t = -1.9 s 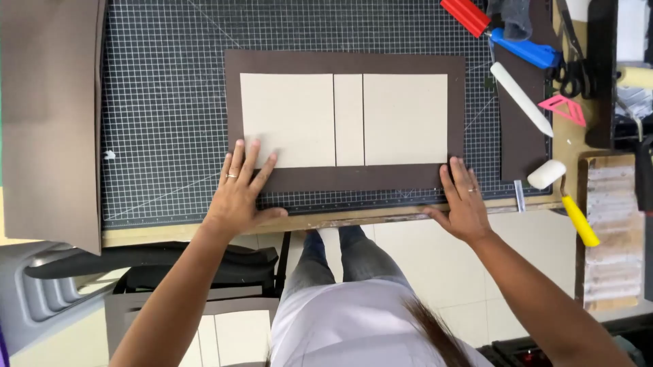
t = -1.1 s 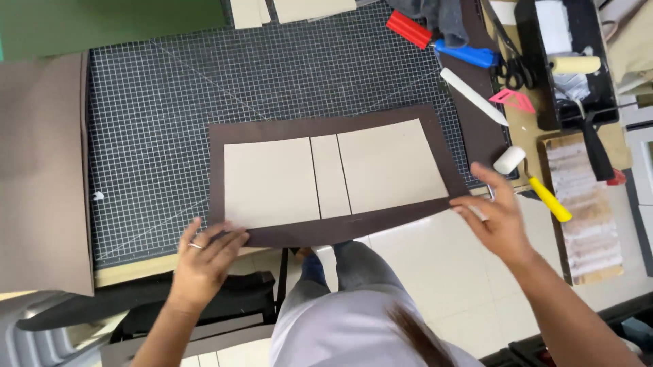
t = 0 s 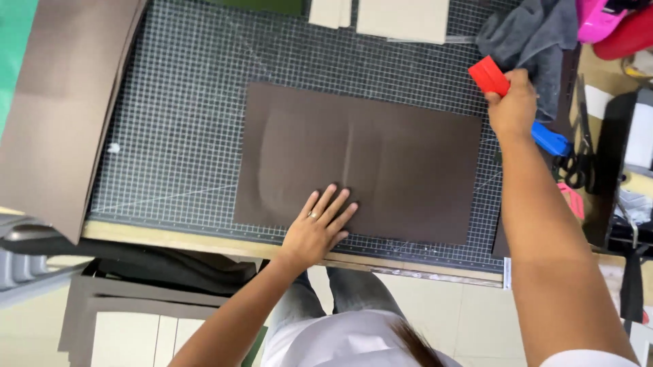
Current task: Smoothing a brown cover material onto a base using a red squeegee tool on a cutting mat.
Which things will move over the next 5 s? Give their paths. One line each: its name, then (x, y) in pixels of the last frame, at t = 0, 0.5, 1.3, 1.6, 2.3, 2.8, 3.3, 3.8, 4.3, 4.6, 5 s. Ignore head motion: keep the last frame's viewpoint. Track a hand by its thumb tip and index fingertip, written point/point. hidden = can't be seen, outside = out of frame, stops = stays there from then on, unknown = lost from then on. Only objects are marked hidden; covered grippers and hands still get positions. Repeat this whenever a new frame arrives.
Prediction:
red squeegee: (491, 77) (309, 173) (271, 190) (286, 114) (254, 131) (291, 154) (319, 124) (316, 116) (296, 119) (313, 180) (357, 116)
left hand: (348, 234)/(356, 205) (316, 248)/(318, 215) (287, 244)/(284, 216) (286, 242)/(284, 215) (277, 240)/(280, 217) (282, 242)/(282, 217) (282, 243)/(283, 216) (283, 242)/(285, 217) (286, 245)/(288, 219) (300, 247)/(297, 224) (334, 239)/(334, 214)
right hand: (489, 90)/(507, 78) (316, 181)/(311, 160) (282, 196)/(271, 177) (297, 127)/(296, 97) (268, 139)/(258, 116) (302, 164)/(298, 137) (329, 136)/(330, 110) (330, 124)/(323, 101) (303, 129)/(305, 106) (317, 192)/(313, 170) (367, 125)/(363, 103)

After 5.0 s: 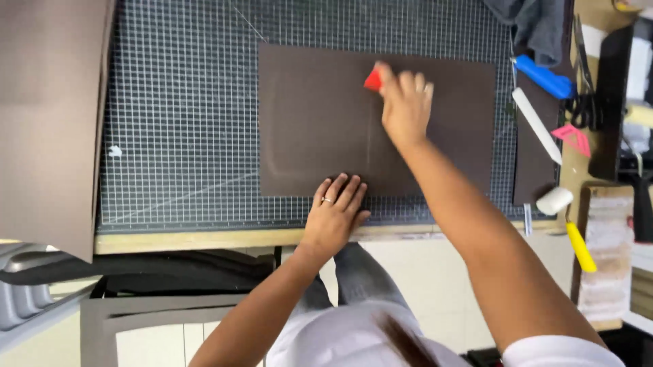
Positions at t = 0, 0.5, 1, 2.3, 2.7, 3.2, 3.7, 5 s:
brown book cover with glued boards: (377, 124) (376, 149) (374, 132) stops
red squeegee: (375, 80) (373, 109) (384, 98) (391, 156) (434, 94) (371, 158) (350, 169) (488, 155)
left hand: (369, 210)/(364, 185) (352, 160)/(356, 141) (348, 150)/(359, 132) (373, 156)/(376, 130) (375, 150)/(377, 123) (363, 152)/(369, 126) (338, 159)/(341, 132) (458, 142)/(457, 107)
right hand: (385, 88)/(380, 64) (379, 116)/(376, 92) (392, 108)/(390, 80) (396, 168)/(395, 144) (432, 105)/(454, 88) (373, 176)/(371, 166) (351, 182)/(356, 157) (479, 165)/(505, 149)

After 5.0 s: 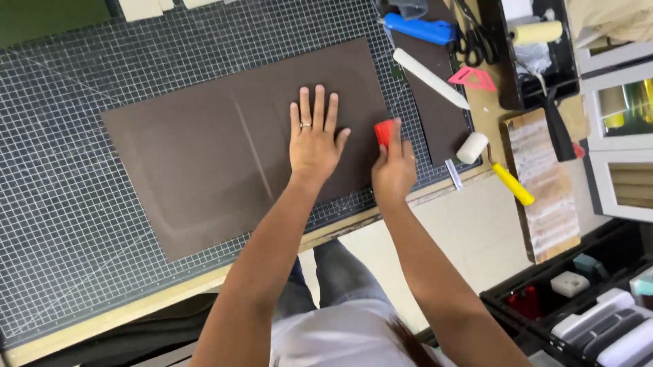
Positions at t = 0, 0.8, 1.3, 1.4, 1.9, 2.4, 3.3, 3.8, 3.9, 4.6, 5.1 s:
red squeegee: (386, 133) (372, 152) (298, 142) (289, 160) (311, 174) (332, 153) (226, 111) (266, 148) (260, 156) (174, 105) (145, 118)
left hand: (348, 131)/(334, 96) (335, 139)/(319, 107) (278, 168)/(257, 138) (278, 166)/(256, 137) (279, 167)/(254, 137) (290, 155)/(259, 123) (219, 178)/(193, 153) (172, 196)/(112, 183) (166, 197)/(107, 186) (208, 257)/(195, 238) (205, 268)/(187, 248)
right hand: (383, 145)/(397, 122) (381, 164)/(373, 146) (308, 144)/(301, 133) (308, 159)/(292, 156) (332, 171)/(309, 171) (348, 154)/(330, 144) (241, 113)/(215, 97) (268, 157)/(268, 134) (260, 164)/(263, 143) (191, 113)/(174, 91) (165, 127)/(143, 93)

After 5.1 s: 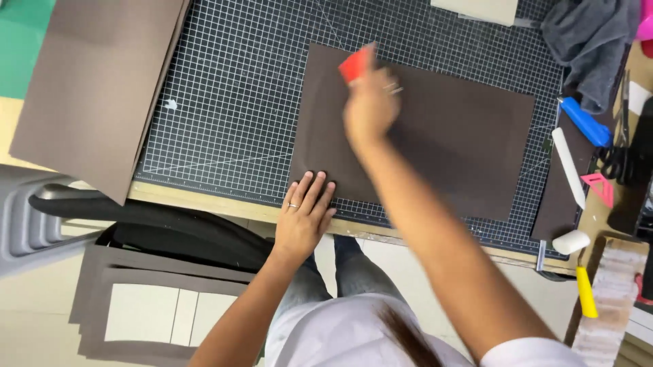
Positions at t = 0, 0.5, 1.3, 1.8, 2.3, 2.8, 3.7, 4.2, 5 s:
red squeegee: (355, 65) (291, 93) (371, 176) (548, 215) (485, 152) (507, 98) (388, 74) (372, 68) (348, 108)
left hand: (334, 208)/(334, 184) (333, 209)/(332, 185) (324, 208)/(328, 189) (330, 208)/(335, 191) (441, 179)/(445, 146) (431, 163)/(430, 127) (430, 166)/(425, 132) (381, 142)/(371, 104) (390, 161)/(383, 126)
right hand: (360, 80)/(373, 46) (295, 108)/(296, 77) (378, 187)/(374, 165) (549, 223)/(564, 207) (491, 160)/(491, 143) (509, 106)/(510, 86) (395, 83)/(390, 61) (379, 77)/(375, 57) (355, 107)/(341, 99)

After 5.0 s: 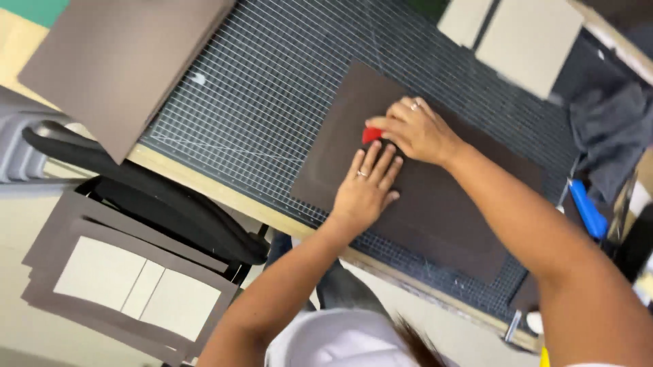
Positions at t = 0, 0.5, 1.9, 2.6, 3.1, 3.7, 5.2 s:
red squeegee: (372, 134) (341, 104) (347, 112) (357, 103) (380, 91) (358, 162) (417, 206)
left hand: (397, 196)/(400, 160) (399, 191)/(399, 158) (342, 234)/(345, 209) (337, 236)/(344, 212) (336, 238)/(344, 212) (337, 235)/(346, 210) (354, 197)/(359, 184)
right hand: (380, 135)/(368, 123) (348, 97)/(337, 96) (352, 128)/(361, 99) (359, 117)/(368, 90) (380, 105)/(392, 79) (360, 176)/(368, 154) (417, 217)/(422, 197)

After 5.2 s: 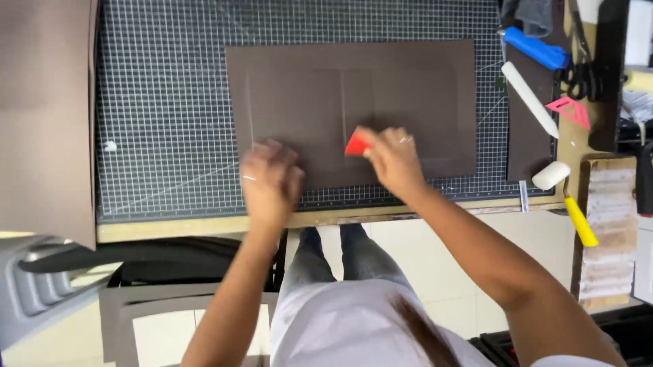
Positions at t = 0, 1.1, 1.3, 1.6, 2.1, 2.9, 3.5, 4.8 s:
brown book cover with glued boards: (355, 114) (355, 114) (355, 114) (355, 114) (355, 114) (355, 114) (356, 150) (361, 132)
red squeegee: (358, 143) (326, 142) (450, 135) (454, 113) (399, 121) (391, 122) (320, 146) (354, 119)
left hand: (297, 167)/(293, 153) (286, 165)/(277, 141) (284, 168)/(274, 144) (269, 146)/(239, 123) (261, 123)/(230, 108) (262, 148)/(252, 142) (257, 250)/(271, 232) (309, 167)/(297, 159)
right hand: (365, 152)/(357, 132) (325, 154)/(335, 131) (442, 143)/(461, 141) (447, 119)/(473, 108) (382, 134)/(409, 103) (379, 136)/(401, 103) (319, 167)/(307, 133) (352, 131)/(365, 136)

